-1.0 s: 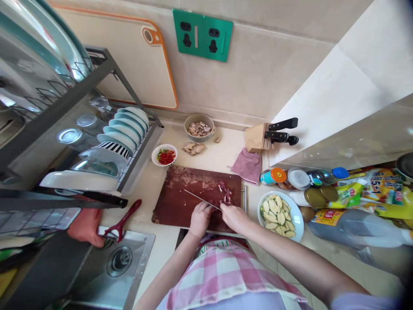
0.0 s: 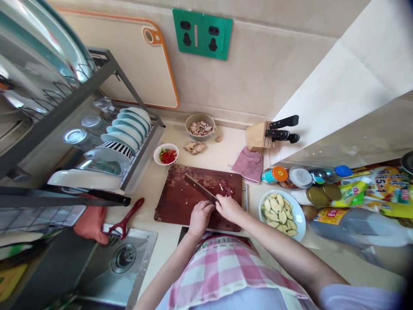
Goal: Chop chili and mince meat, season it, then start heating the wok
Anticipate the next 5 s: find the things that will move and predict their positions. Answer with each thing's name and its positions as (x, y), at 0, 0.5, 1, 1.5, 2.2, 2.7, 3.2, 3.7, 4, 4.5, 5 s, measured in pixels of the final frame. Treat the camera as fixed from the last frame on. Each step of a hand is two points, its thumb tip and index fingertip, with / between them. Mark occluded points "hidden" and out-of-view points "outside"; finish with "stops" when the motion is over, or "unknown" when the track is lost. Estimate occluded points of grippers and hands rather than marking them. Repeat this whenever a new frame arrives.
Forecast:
cleaver with black handle: (201, 189) (217, 198) (214, 193) (217, 198) (201, 180) (200, 183) (203, 191) (210, 188) (219, 193) (220, 192) (217, 203)
chunk of raw meat: hidden (214, 202) (210, 202) (210, 201) hidden hidden (210, 209) (208, 211) (211, 204) stops
left hand: (211, 209)/(215, 205) (215, 204)/(217, 202) (209, 199)/(211, 197) (209, 199)/(212, 199) (212, 204)/(215, 204) (211, 206)/(214, 204) (211, 209)/(213, 205) (206, 209)/(209, 206) (210, 203)/(212, 201) stops
right hand: (217, 204)/(216, 204) (232, 217)/(230, 218) (226, 210)/(224, 211) (228, 214)/(226, 215) (215, 199)/(214, 200) (215, 202)/(214, 203) (218, 205)/(217, 206) (220, 203)/(218, 204) (231, 210)/(228, 209) (231, 210)/(230, 210) (231, 216)/(229, 218)

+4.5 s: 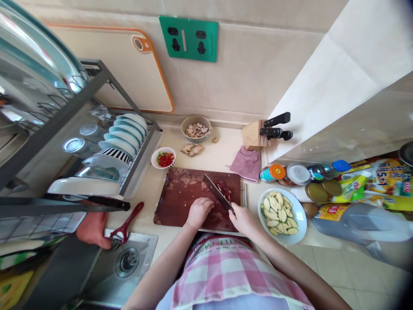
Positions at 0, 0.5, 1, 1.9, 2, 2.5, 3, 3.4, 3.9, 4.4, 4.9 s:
cleaver with black handle: (219, 193) (216, 204) (208, 193) (208, 190) (201, 183) (216, 199) (212, 198) (199, 185) (220, 192) (212, 203) (199, 194)
chunk of raw meat: (212, 206) (211, 206) (212, 205) (211, 205) (211, 205) (210, 207) (208, 208) (205, 207) (206, 206) (203, 203) (190, 213)
left hand: (213, 205)/(213, 204) (211, 204)/(214, 203) (212, 205)/(214, 204) (211, 205)/(213, 206) (210, 206)/(214, 205) (209, 203)/(210, 207) (206, 204)/(209, 206) (204, 206)/(205, 202) (204, 208)/(204, 207) (205, 204)/(204, 203) (194, 212)/(195, 210)
right hand: (231, 211)/(229, 211) (230, 217)/(229, 218) (223, 209)/(222, 209) (222, 207)/(220, 208) (215, 201)/(214, 201) (226, 215)/(224, 217) (226, 213)/(225, 215) (211, 201)/(211, 201) (228, 209)/(226, 208) (227, 222)/(225, 224) (212, 210)/(211, 210)

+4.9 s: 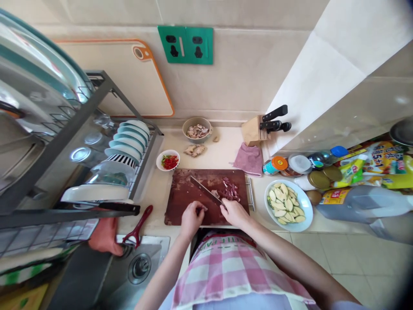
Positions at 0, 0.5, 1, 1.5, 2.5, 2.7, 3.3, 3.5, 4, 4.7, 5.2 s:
cleaver with black handle: (207, 191) (235, 189) (229, 190) (214, 182) (211, 182) (222, 199) (205, 181) (218, 192) (222, 192) (225, 200) (216, 192)
small piece of raw meat: (213, 201) (219, 194) (223, 199) (222, 200) (220, 197) (220, 202) (221, 200) stops
left hand: (203, 209)/(204, 207) (218, 194)/(220, 194) (222, 202)/(224, 198) (222, 201)/(225, 199) (221, 202)/(225, 202) (221, 202)/(224, 203) (219, 203)/(223, 203) (220, 203)/(223, 204) (220, 204)/(222, 205) (221, 202)/(224, 202) (220, 200)/(223, 202)
right hand: (221, 205)/(220, 205) (241, 208)/(240, 209) (241, 209)/(240, 212) (227, 197)/(226, 198) (226, 199)/(226, 200) (234, 209)/(233, 211) (223, 198)/(222, 199) (231, 205)/(230, 206) (235, 206)/(234, 206) (237, 212)/(235, 214) (232, 206)/(231, 207)

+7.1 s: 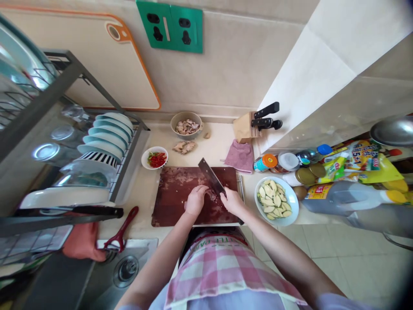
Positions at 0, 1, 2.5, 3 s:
cleaver with black handle: (212, 177) (199, 172) (225, 185) (219, 195)
small piece of raw meat: (210, 193) (207, 188) (201, 191) (202, 189)
left hand: (205, 191)/(210, 190) (210, 193)/(212, 193) (196, 193)/(199, 194) (197, 190)/(198, 191)
right hand: (221, 193)/(220, 193) (213, 188)/(213, 188) (232, 201)/(229, 204) (231, 212)/(231, 216)

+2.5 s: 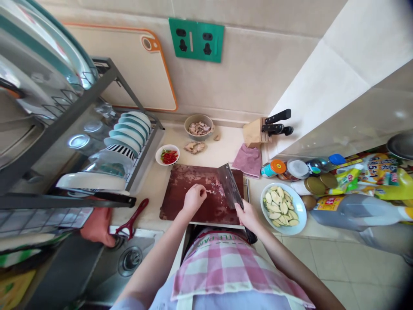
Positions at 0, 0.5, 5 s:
cleaver with black handle: (231, 187) (225, 196) hidden
left hand: (203, 192)/(205, 193) (204, 189)/(205, 191) outside
right hand: (237, 203)/(235, 206) (236, 214)/(235, 218) unknown

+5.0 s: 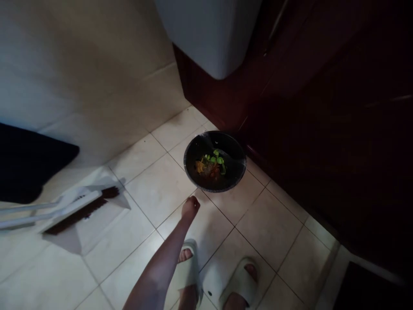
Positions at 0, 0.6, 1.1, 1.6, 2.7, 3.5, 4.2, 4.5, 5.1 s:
left hand: (196, 204)/(196, 203) (221, 189)/(218, 175) unknown

